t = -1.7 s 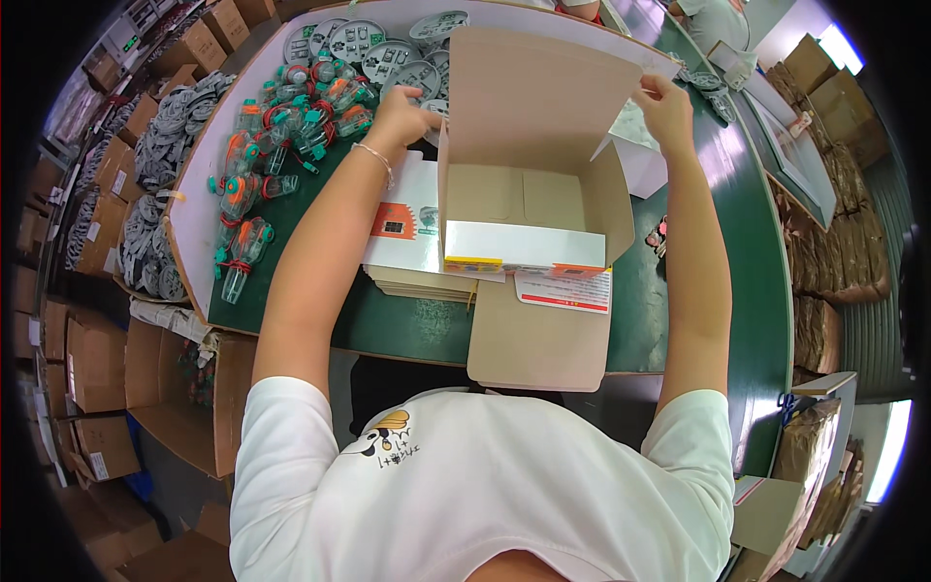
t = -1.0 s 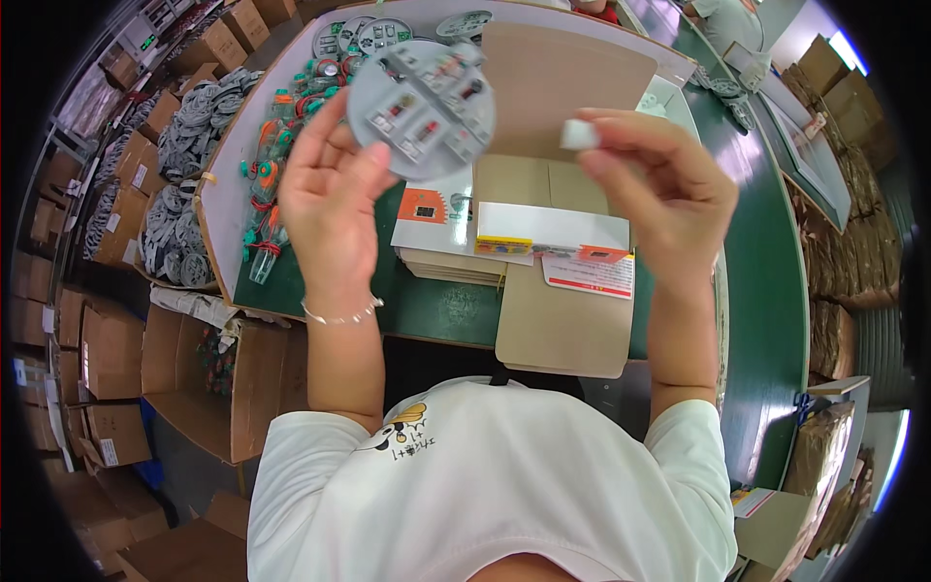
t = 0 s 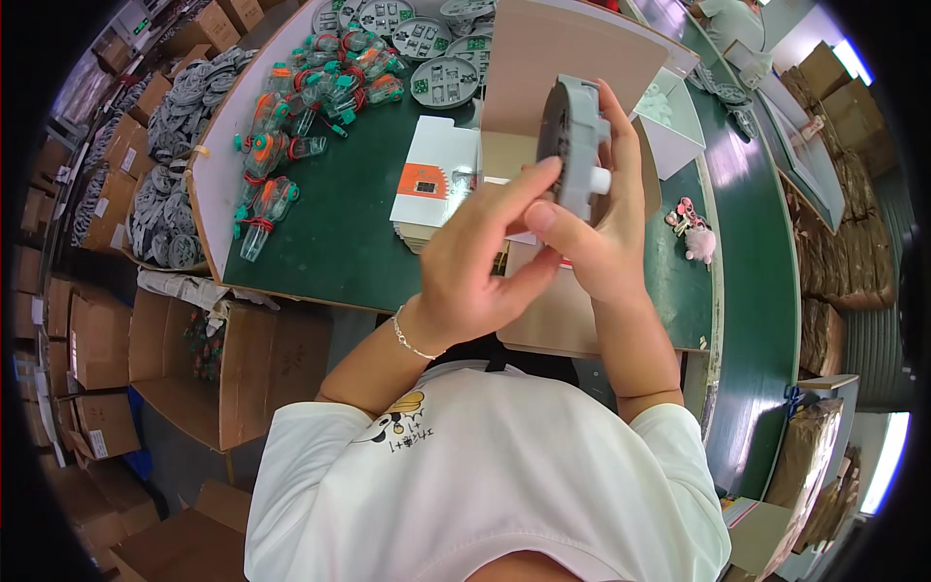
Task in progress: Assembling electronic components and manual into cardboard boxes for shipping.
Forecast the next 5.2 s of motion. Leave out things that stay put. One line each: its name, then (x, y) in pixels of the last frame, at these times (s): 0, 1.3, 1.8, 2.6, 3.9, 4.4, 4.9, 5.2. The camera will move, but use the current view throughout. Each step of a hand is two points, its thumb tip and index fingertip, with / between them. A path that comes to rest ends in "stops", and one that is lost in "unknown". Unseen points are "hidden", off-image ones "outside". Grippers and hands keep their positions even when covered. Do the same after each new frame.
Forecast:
printed cardboard box: (545, 138) (545, 138) (560, 153) (556, 159) (780, 354) (777, 384) stops
gray round plastic base: (572, 150) (527, 160) (527, 160) (527, 160) (527, 160) (527, 160) hidden hidden
small white plastic cap: (598, 180) (524, 151) (524, 151) (524, 151) hidden hidden hidden hidden
clear toy with orange and teal parts: hidden (337, 41) (568, 165) (564, 172) (763, 392) stops
printed cardboard box: (441, 182) (441, 182) (441, 182) (441, 182) (441, 182) (441, 182) (511, 196) (499, 164)
left hand: (543, 234)/(514, 147) (324, 48)/(279, 41) (602, 250)/(614, 202) (571, 230)/(565, 210) (379, 228)/(368, 208) (400, 222)/(382, 191) (447, 220)/(400, 157) (432, 164)/(405, 112)
right hand: (528, 210)/(586, 93) (688, 179)/(723, 146) (653, 206)/(626, 185) (636, 208)/(619, 192) (757, 397)/(754, 402) (743, 291)/(749, 282) (526, 180)/(537, 163) (563, 142)/(566, 137)

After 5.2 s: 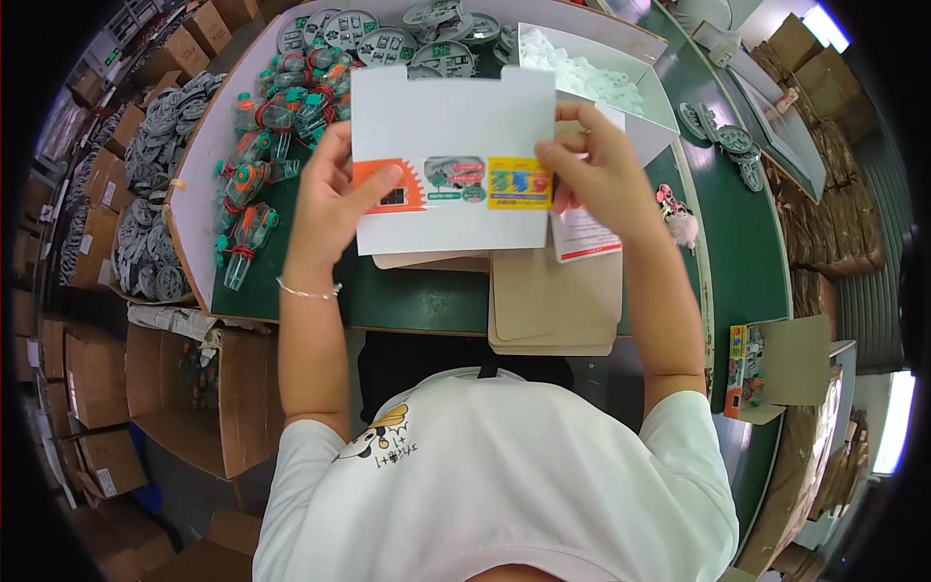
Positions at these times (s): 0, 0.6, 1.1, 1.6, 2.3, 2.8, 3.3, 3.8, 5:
printed cardboard box: (473, 175) (563, 164) (552, 171) (540, 154) (532, 156) (537, 153) (542, 74) (540, 94) (502, 112)
left hand: (406, 179)/(376, 128) (450, 182)/(392, 99) (475, 206)/(475, 143) (473, 200)/(481, 134) (487, 208)/(499, 123) (512, 211)/(532, 104) (519, 158)/(476, 27) (509, 147)/(465, 84) (480, 164)/(471, 162)
right hand: (537, 145)/(539, 140) (637, 231)/(661, 210) (594, 212)/(632, 147) (581, 176)/(591, 124) (527, 144)/(538, 122) (528, 143)/(558, 129) (619, 104)/(648, 83) (520, 154)/(542, 133) (524, 173)/(525, 165)

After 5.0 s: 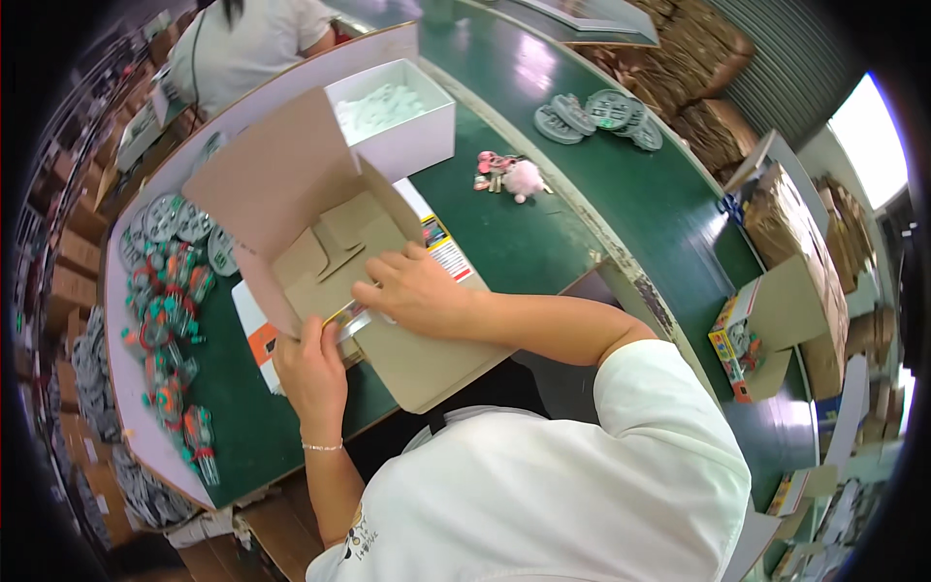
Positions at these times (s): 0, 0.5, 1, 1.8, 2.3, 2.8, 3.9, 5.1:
stack of gray round bases: (585, 116) (585, 116) (585, 116) (605, 121) (595, 118) (599, 123) (156, 299) (174, 236)
gray round plastic base: (644, 134) (644, 134) (644, 134) (644, 134) (644, 134) (644, 134) (644, 134) (634, 93)
left hand: (330, 324)/(321, 326) (331, 339)/(313, 317) (298, 399)/(278, 393) (299, 398)/(279, 390) (299, 396)/(282, 392) (299, 395)/(283, 390) (123, 353)/(136, 290) (163, 216)/(174, 200)
right hand: (379, 299)/(373, 293) (558, 120)/(580, 96) (628, 127)/(654, 131) (576, 159)/(599, 123) (569, 162)/(596, 119) (579, 157)/(608, 121) (266, 246)/(193, 146) (646, 112)/(652, 101)

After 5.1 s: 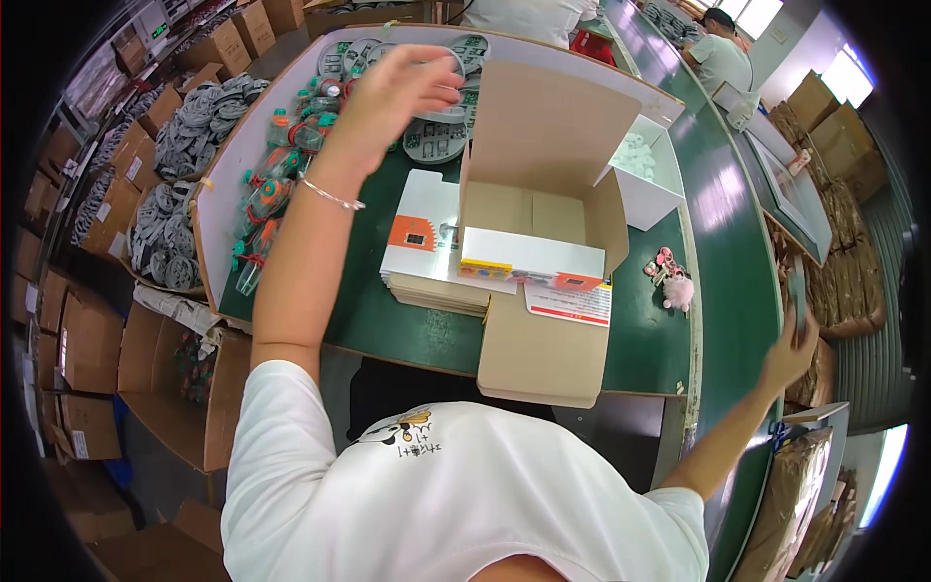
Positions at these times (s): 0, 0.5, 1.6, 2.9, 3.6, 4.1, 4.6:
stack of gray round bases: (429, 84) (423, 109) stops
gray round plastic base: (797, 298) (369, 70) hidden hidden hidden hidden hidden
gray round plastic base: hidden hidden hidden (419, 145) (484, 282) (488, 297) (518, 196)
small white plastic cap: hidden hidden hidden (643, 137) (504, 283) (518, 300) (523, 189)
left hand: (445, 62)/(450, 59) (364, 70)/(360, 60) (325, 148)/(313, 127) (369, 151)/(368, 128) (438, 275)/(453, 294) (446, 295)/(454, 309) (261, 280)/(235, 259)
right hand: (791, 316)/(800, 312) (649, 109)/(657, 96) (626, 175)/(632, 170) (656, 141)/(655, 125) (531, 294)/(524, 280) (494, 352)/(492, 218) (500, 213)/(538, 153)

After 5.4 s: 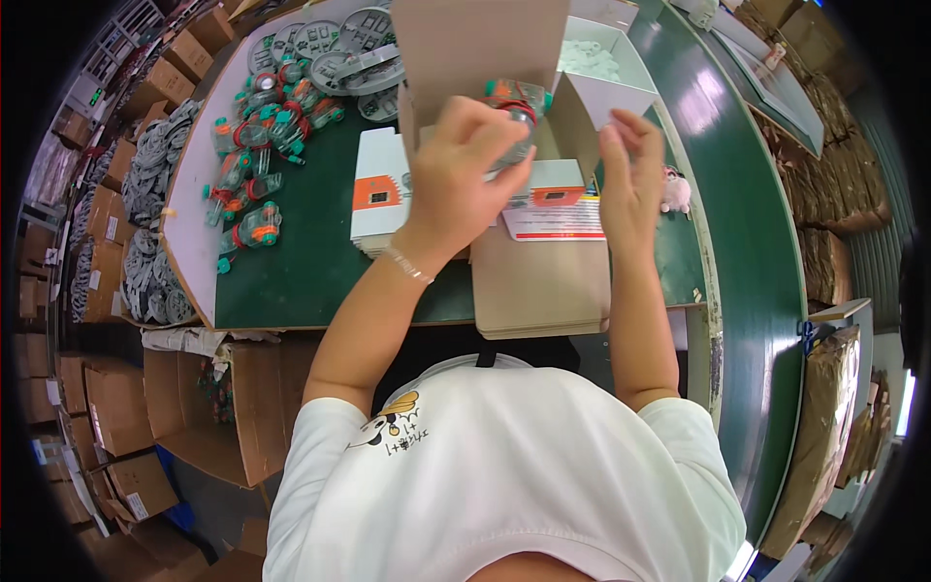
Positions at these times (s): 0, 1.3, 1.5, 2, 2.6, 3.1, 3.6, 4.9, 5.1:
printed cardboard box: (492, 124) (779, 230) (779, 254) stops
clear toy with orange and teal parts: (514, 116) (764, 305) stops
printed cardboard box: (390, 189) (390, 189) (390, 189) (449, 183) (467, 91) (484, 144) (487, 144) (481, 143) (485, 132)
left hand: (520, 155)/(514, 133) (403, 210)/(355, 180) (401, 210)/(353, 179) (381, 188)/(352, 166) (405, 192)/(394, 112) (413, 183)/(374, 127) (442, 201)/(462, 143) (456, 184)/(458, 97) (457, 194)/(459, 78)
right hand: (596, 133)/(610, 113) (770, 284)/(767, 291) (763, 300)/(763, 311) (563, 162)/(559, 146) (580, 122)/(595, 122) (561, 179)/(599, 133) (563, 184)/(570, 115) (478, 124)/(504, 114) (512, 95)/(522, 82)

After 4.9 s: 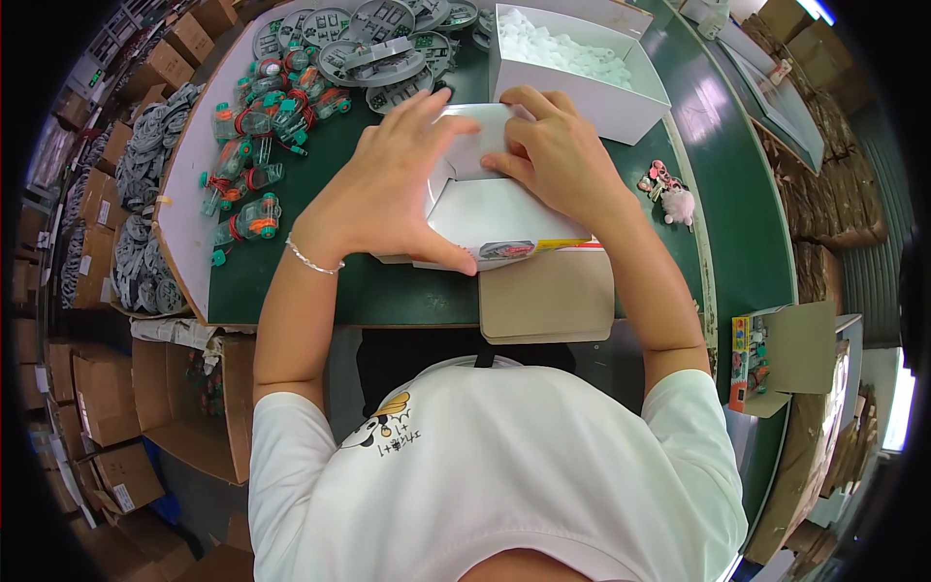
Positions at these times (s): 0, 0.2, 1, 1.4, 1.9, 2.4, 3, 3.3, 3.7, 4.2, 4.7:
printed cardboard box: (495, 185) (500, 175) (486, 117) (491, 116) (490, 108) (436, 59) stops
gray round plastic base: hidden hidden hidden hidden (368, 40) (352, 45) (360, 40) (325, 53) (333, 74) (411, 95) (431, 126)
small white plastic cap: hidden hidden hidden hidden hidden hidden hidden hidden outside (429, 103) (452, 139)
left hand: (461, 237)/(473, 133) (462, 248)/(478, 112) (464, 197)/(454, 164) (468, 193)/(452, 185) (451, 195)/(437, 172) (345, 52)/(331, 54) (339, 47)/(329, 51) (298, 68)/(291, 58) (283, 136)/(261, 94) (372, 139)/(350, 99) (372, 160)/(360, 122)
right hand: (493, 161)/(523, 151) (538, 139)/(551, 120) (490, 196)/(500, 181) (507, 196)/(504, 189) (539, 195)/(531, 183) (586, 48)/(591, 41) (578, 76)/(579, 70) (572, 72)/(574, 67) outside (468, 121)/(453, 105) (425, 185)/(423, 48)

